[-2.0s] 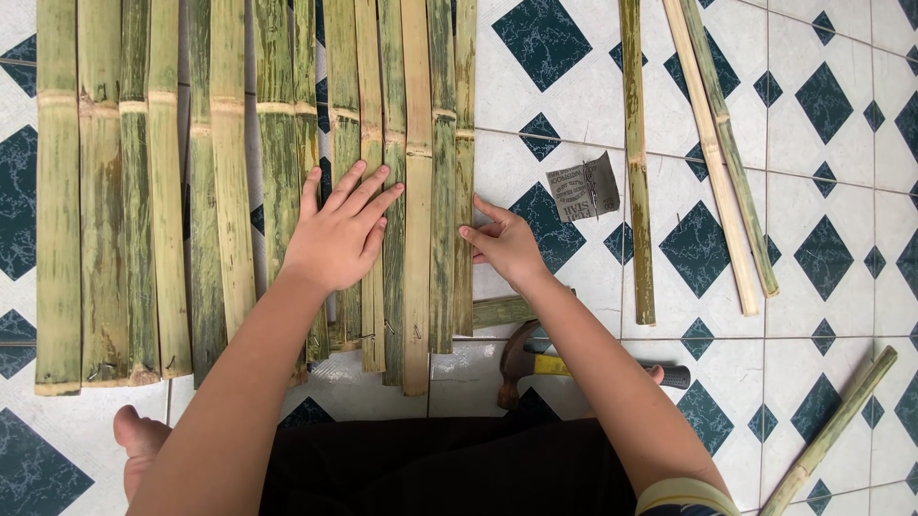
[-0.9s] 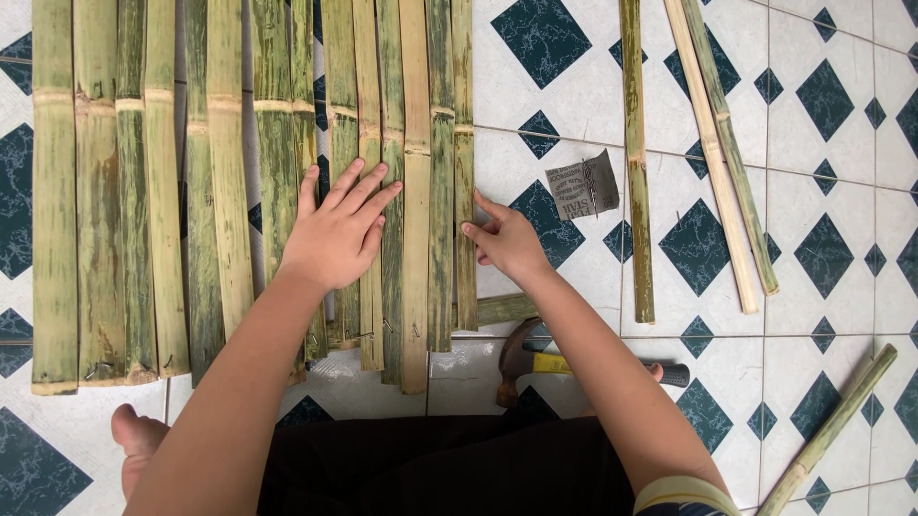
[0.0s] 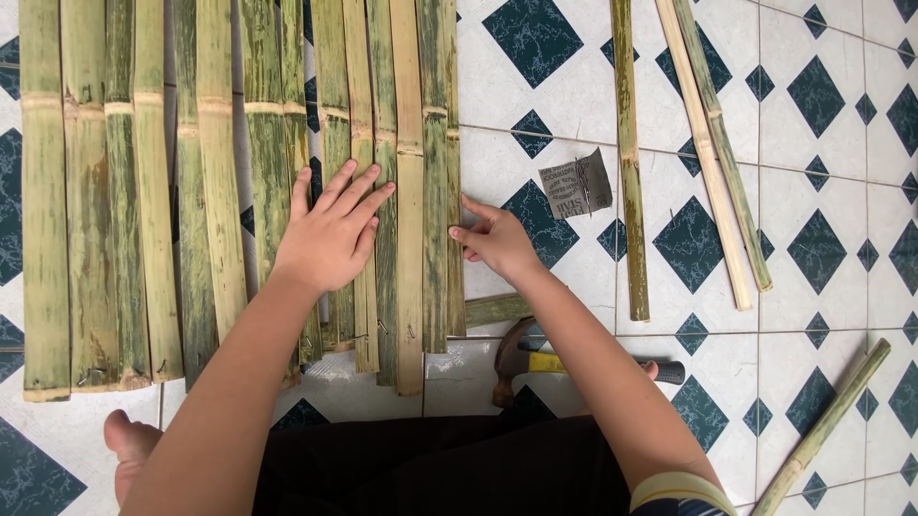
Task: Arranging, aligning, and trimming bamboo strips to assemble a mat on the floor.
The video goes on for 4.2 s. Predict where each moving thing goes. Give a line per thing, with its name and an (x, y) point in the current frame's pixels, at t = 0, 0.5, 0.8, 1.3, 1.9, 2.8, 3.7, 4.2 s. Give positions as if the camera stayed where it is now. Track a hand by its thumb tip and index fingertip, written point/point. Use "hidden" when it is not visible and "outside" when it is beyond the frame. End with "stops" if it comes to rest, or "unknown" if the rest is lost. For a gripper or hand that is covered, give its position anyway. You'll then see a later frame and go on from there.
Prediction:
left hand: (372, 220)/(390, 187) (371, 219)/(389, 186) (371, 220)/(390, 187) (371, 220)/(390, 187) (371, 222)/(388, 188) (365, 221)/(332, 169) stops
right hand: (454, 234)/(467, 204) (454, 234)/(467, 202) (453, 234)/(466, 201) (453, 235)/(465, 203) (453, 233)/(464, 199) (456, 235)/(463, 202) (434, 307)/(450, 217) (456, 238)/(466, 218)

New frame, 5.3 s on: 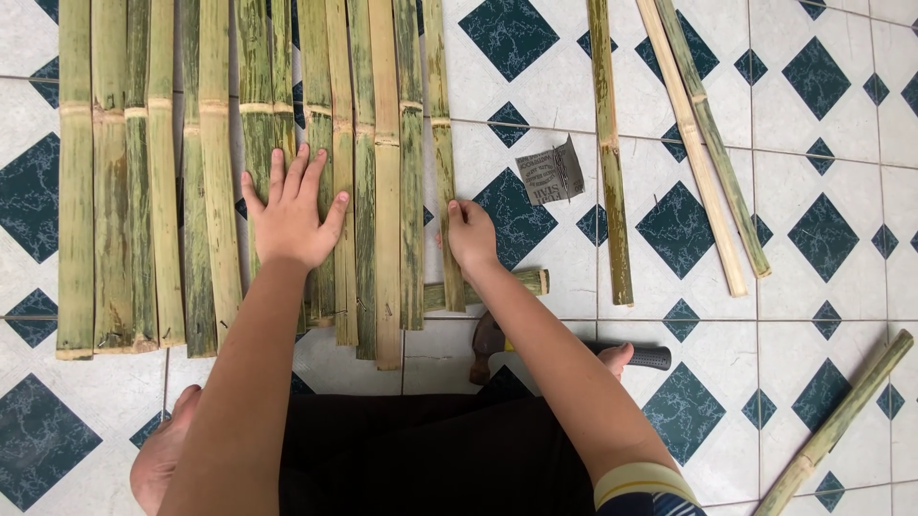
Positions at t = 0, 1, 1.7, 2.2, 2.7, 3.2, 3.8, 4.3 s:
yellow-green mottled bamboo strip: (443, 149) (432, 156) (434, 156) (436, 155) (435, 156) (434, 156) (435, 157) (432, 177)
right hand: (455, 204)/(444, 212) (437, 216)/(448, 192) (433, 214)/(443, 176) (433, 217)/(437, 181) (433, 218)/(439, 182) (431, 218)/(442, 169) (431, 212)/(441, 170) (664, 218)/(683, 207)

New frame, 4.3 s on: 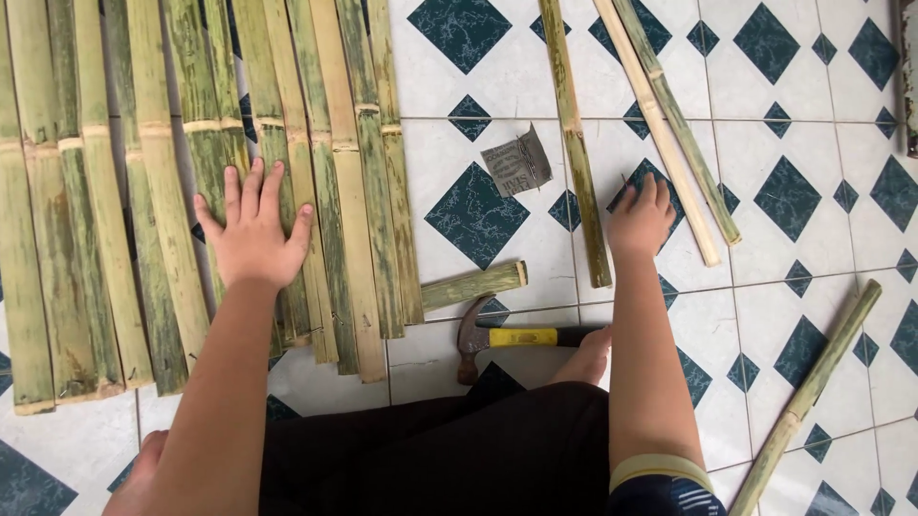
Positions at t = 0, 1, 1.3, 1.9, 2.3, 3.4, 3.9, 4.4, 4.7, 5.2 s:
green bamboo strip with pale underside: (658, 129) (554, 129) (436, 155) (414, 165) (406, 196) (401, 208) (403, 210) (405, 188) stops
left hand: (308, 210)/(278, 167) (302, 208)/(272, 167) (301, 210)/(271, 169) (302, 217)/(273, 177) (292, 207)/(276, 182) (285, 374)/(260, 278) (288, 369)/(262, 273) (291, 371)/(267, 280) (279, 363)/(269, 283) (289, 368)/(272, 287)
right hand: (630, 190)/(648, 176) (574, 155)/(560, 166) (469, 200)/(456, 215) (444, 229)/(456, 233) (438, 262)/(464, 237) (417, 263)/(441, 241) (418, 259)/(438, 241) (421, 258)/(438, 241) stops

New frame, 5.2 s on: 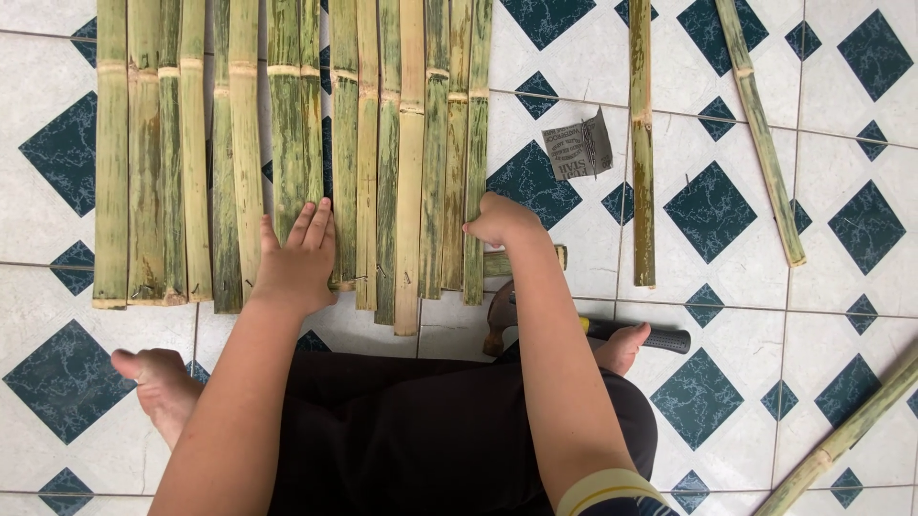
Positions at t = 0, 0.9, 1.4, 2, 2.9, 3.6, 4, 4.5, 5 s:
green bamboo strip with pale underside: (476, 143) (488, 139) (481, 141) (480, 140) (483, 139) (484, 141) (483, 140) (485, 141) (489, 115)
left hand: (325, 295)/(326, 217) (366, 265)/(346, 243) (387, 249)/(377, 227) (395, 253)/(387, 228) stops
right hand: (471, 224)/(491, 212) (481, 209)/(504, 162) (476, 208)/(498, 170) (473, 204)/(496, 169) (472, 200)/(489, 149) (476, 202)/(499, 158) (472, 203)/(496, 156) (475, 201)/(499, 158) (616, 145)/(630, 120)

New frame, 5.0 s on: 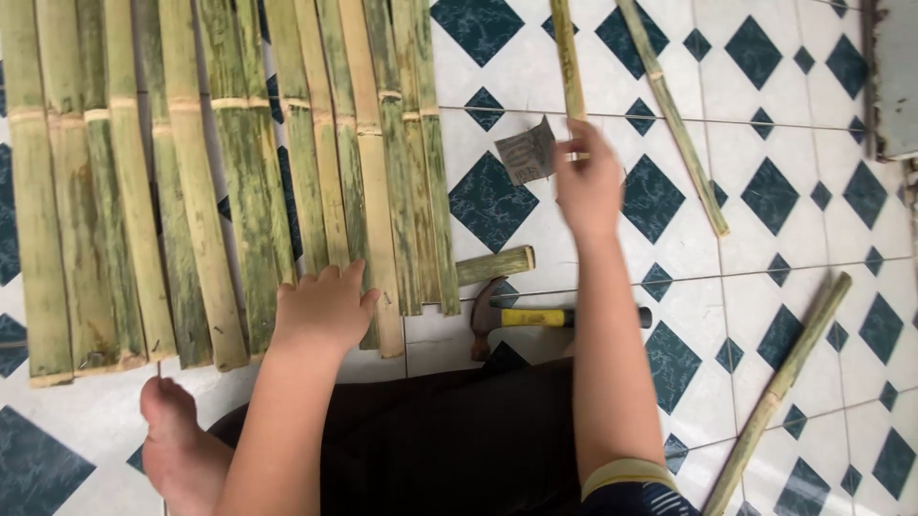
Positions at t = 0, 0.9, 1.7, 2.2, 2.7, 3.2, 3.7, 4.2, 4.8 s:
thin grey-green bamboo strip: (670, 112) (662, 62) (551, 101) (474, 105) (446, 118) (436, 132) (428, 140) (435, 146) (436, 144)
left hand: (371, 290)/(353, 267) (406, 320)/(390, 280) (428, 339)/(413, 304) (428, 342)/(411, 305) (427, 330)/(417, 305) (394, 322)/(401, 300) (307, 290)/(323, 253) (319, 287)/(325, 248) (332, 287)/(336, 250)
right hand: (563, 148)/(570, 123) (687, 188)/(705, 203) (560, 237)/(558, 253) (504, 243)/(492, 257) (473, 246)/(472, 264) (461, 245)/(462, 261) (461, 263)/(478, 276) (437, 192)/(455, 156) (446, 192)/(452, 158)

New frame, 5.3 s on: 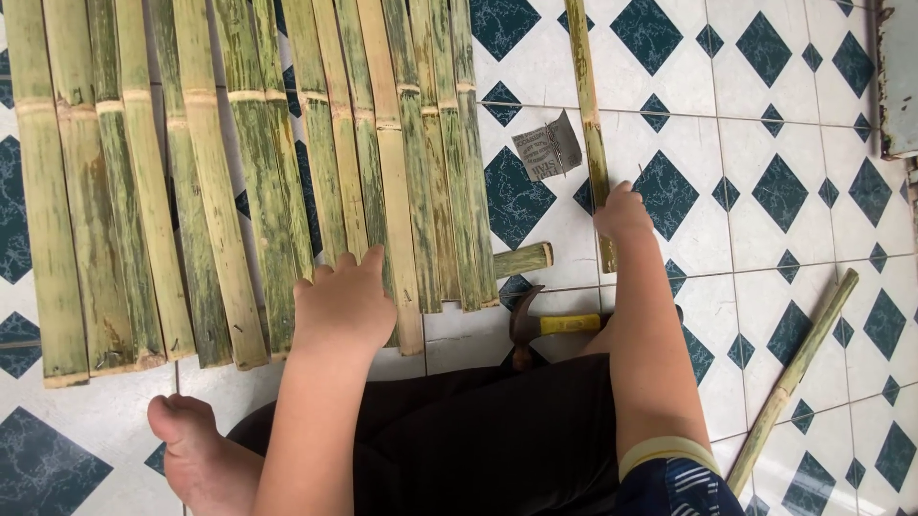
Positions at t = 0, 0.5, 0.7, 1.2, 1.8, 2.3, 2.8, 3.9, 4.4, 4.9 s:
short olive-brown bamboo strip: (591, 125) (631, 106) (573, 110) (505, 121) (487, 133) (486, 137) (485, 138) (486, 138) (481, 142) (472, 142)
left hand: (374, 287)/(371, 253) (376, 289)/(368, 257) (375, 291)/(368, 263) (366, 291)/(358, 275) (367, 290)/(361, 277) (374, 294)/(369, 279) (376, 295)/(372, 287) stops
right hand: (603, 208)/(626, 194) (655, 173)/(665, 169) (590, 169)/(592, 164) (515, 178)/(523, 168) (495, 199)/(507, 184) (495, 207)/(507, 189) (492, 209)/(506, 192) (496, 200)/(507, 176) (507, 214)/(488, 188) (489, 217)/(468, 190)

